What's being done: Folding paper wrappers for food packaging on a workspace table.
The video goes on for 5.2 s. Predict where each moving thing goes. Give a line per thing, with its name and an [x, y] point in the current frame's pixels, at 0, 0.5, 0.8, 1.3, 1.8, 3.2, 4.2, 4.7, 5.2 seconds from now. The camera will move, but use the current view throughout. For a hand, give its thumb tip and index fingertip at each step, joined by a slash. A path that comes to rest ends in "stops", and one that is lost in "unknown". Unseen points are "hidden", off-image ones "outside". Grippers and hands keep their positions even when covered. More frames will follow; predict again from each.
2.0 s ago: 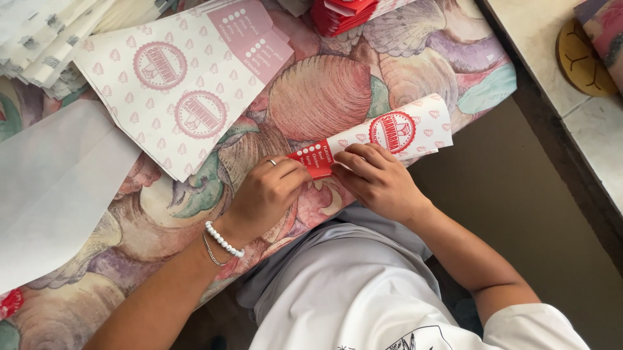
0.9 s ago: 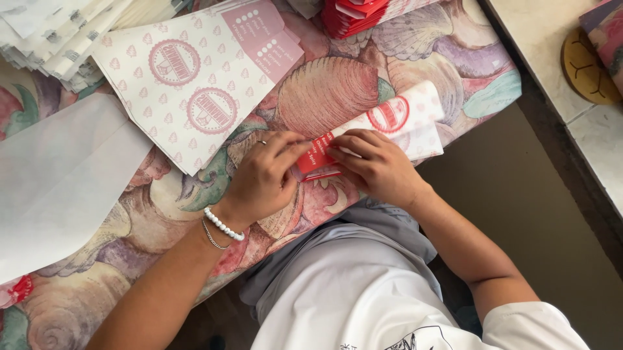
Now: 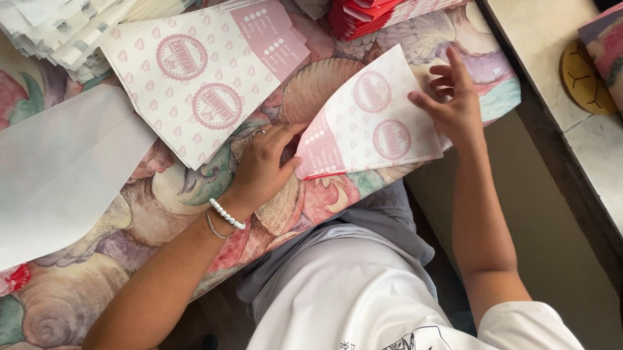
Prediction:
red and white printed paper wrapper: [365, 122] [370, 123] [369, 121] [370, 127] [371, 118] [375, 144] [371, 140] stops
left hand: [297, 157]/[306, 126] [306, 151]/[302, 112] [297, 129]/[300, 107] [291, 124]/[295, 116] [289, 120]/[291, 113] [304, 173]/[307, 170] [300, 171]/[302, 166] stops
right hand: [413, 93]/[450, 49] [348, 190]/[343, 181] [361, 170]/[366, 153] [395, 121]/[408, 78] [391, 125]/[404, 106] [343, 195]/[341, 188] [347, 170]/[343, 167] [360, 168]/[356, 166] [376, 166]/[374, 164]

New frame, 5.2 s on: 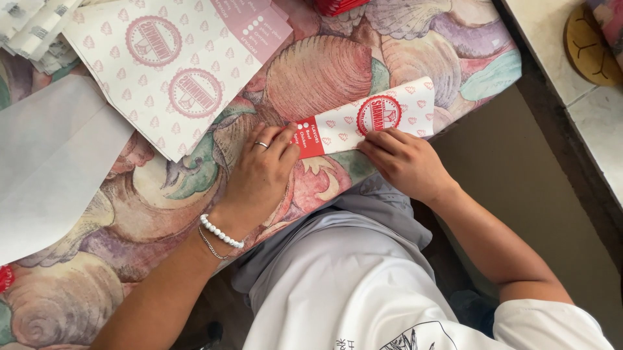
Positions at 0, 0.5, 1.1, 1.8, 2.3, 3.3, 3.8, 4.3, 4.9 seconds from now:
left hand: [288, 159]/[293, 152] [289, 158]/[296, 150] [298, 160]/[299, 153] [302, 161]/[309, 158] [298, 158]/[307, 159] [304, 159]/[306, 157] [298, 161]/[330, 149] [313, 156]/[326, 153] [314, 162]/[335, 148]
right hand: [368, 149]/[366, 148] [348, 151]/[346, 148] [368, 149]/[364, 148] [369, 150]/[365, 147] [380, 150]/[375, 145] [341, 120]/[336, 117] [389, 135]/[382, 130] [408, 145]/[400, 141] [376, 140]/[363, 125]

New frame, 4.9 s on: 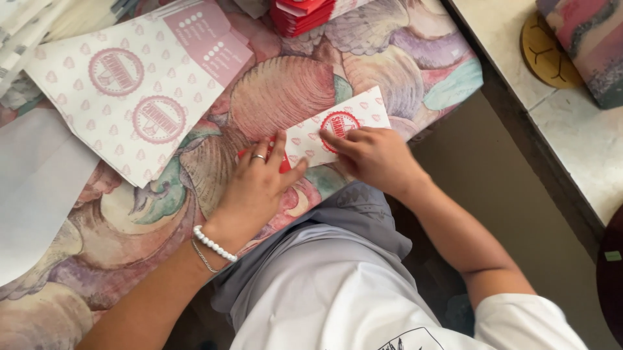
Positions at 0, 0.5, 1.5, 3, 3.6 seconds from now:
red and white printed paper wrapper: [323, 136] [324, 138] [326, 137] outside outside
left hand: [282, 178]/[302, 163] [290, 184]/[312, 160] [293, 191]/[318, 163] [291, 184]/[276, 131] [293, 194]/[281, 140]
right hand: [341, 153]/[327, 139] [378, 108]/[363, 101] [345, 171]/[335, 165] outside outside

